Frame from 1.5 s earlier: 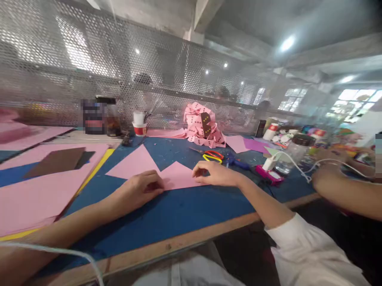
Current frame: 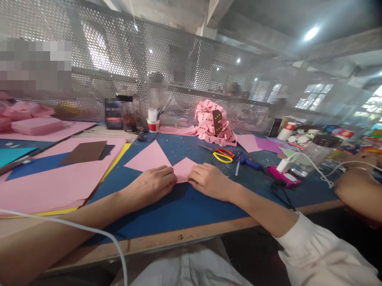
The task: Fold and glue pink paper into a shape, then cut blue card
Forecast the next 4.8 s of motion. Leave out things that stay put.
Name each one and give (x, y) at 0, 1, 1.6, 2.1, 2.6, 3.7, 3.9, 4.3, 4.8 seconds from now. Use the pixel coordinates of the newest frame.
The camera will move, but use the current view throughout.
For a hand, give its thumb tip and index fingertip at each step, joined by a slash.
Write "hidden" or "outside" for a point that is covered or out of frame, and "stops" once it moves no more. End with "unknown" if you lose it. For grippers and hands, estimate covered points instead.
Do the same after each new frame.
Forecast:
left hand: (175, 181)/(173, 185) (173, 177)/(172, 180) (170, 180)/(167, 182) (168, 178)/(165, 180) (164, 179)/(161, 180) (157, 180)/(151, 180) (158, 180)/(151, 180) (166, 178)/(160, 180) (168, 177)/(165, 179)

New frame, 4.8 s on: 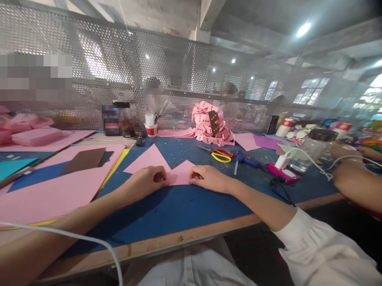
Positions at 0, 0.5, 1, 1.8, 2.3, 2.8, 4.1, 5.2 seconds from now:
left hand: (167, 180)/(164, 182) (170, 181)/(173, 187) (176, 189)/(180, 185) (176, 190)/(183, 184) stops
right hand: (190, 182)/(191, 181) (190, 182)/(191, 181) (190, 182)/(191, 181) (195, 183)/(196, 181) (200, 184)/(200, 182) (205, 184)/(206, 182) (213, 183)/(215, 182) (220, 182)/(224, 182)

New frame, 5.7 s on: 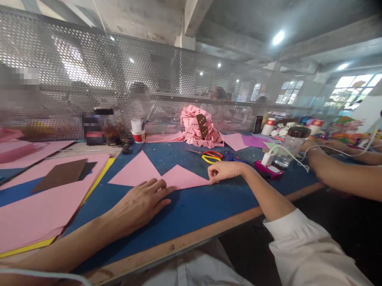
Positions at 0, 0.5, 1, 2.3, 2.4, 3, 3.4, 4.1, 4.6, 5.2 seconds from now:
left hand: (169, 200)/(177, 190) (176, 202)/(180, 193) (182, 200)/(187, 189) stops
right hand: (211, 185)/(214, 181) (210, 186)/(213, 180) (210, 186)/(213, 181) (192, 187)/(195, 184) (193, 187)/(195, 184) (196, 186)/(196, 184) (198, 185)/(198, 185) (202, 184)/(201, 184) stops

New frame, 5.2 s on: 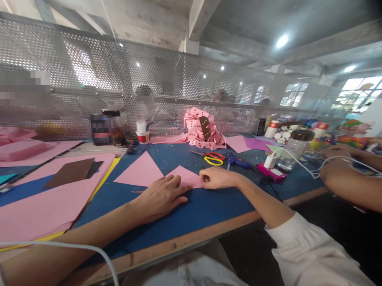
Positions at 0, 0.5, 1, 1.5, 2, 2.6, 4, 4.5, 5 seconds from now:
right hand: (206, 185)/(205, 185) (206, 185)/(205, 185) (208, 186)/(207, 185) (208, 185)/(207, 185) (209, 185)/(208, 185) (211, 185)/(210, 184) (212, 184)/(212, 184) (214, 184)/(215, 184) (216, 184)/(215, 184)

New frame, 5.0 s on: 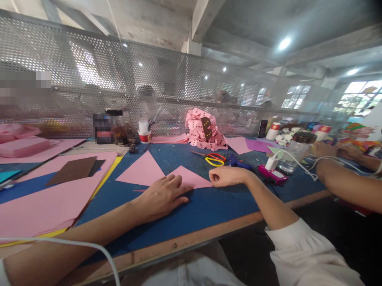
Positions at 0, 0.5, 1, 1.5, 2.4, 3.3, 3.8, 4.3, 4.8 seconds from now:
left hand: (188, 199)/(194, 188) (188, 199)/(194, 187) (189, 199)/(194, 188) (186, 195)/(188, 191) (180, 188)/(182, 192) (175, 187)/(176, 195) (169, 188)/(171, 195) (166, 189)/(170, 194) (166, 188)/(168, 194)
right hand: (217, 185)/(216, 185) (219, 185)/(218, 184) (210, 173)/(209, 174) (188, 182)/(187, 182) (187, 190)/(186, 188) stops

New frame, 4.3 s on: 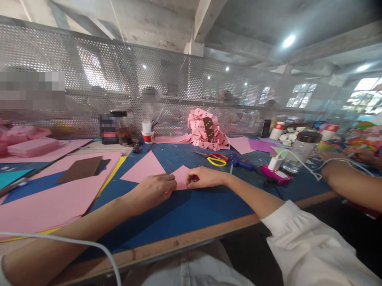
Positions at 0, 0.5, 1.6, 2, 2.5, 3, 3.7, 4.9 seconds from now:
left hand: (169, 188)/(172, 193) (168, 187)/(171, 193) (166, 187)/(169, 192) (166, 187)/(169, 192) (165, 187)/(168, 193) (163, 188)/(166, 193) (161, 188)/(164, 193) (159, 188)/(162, 193)

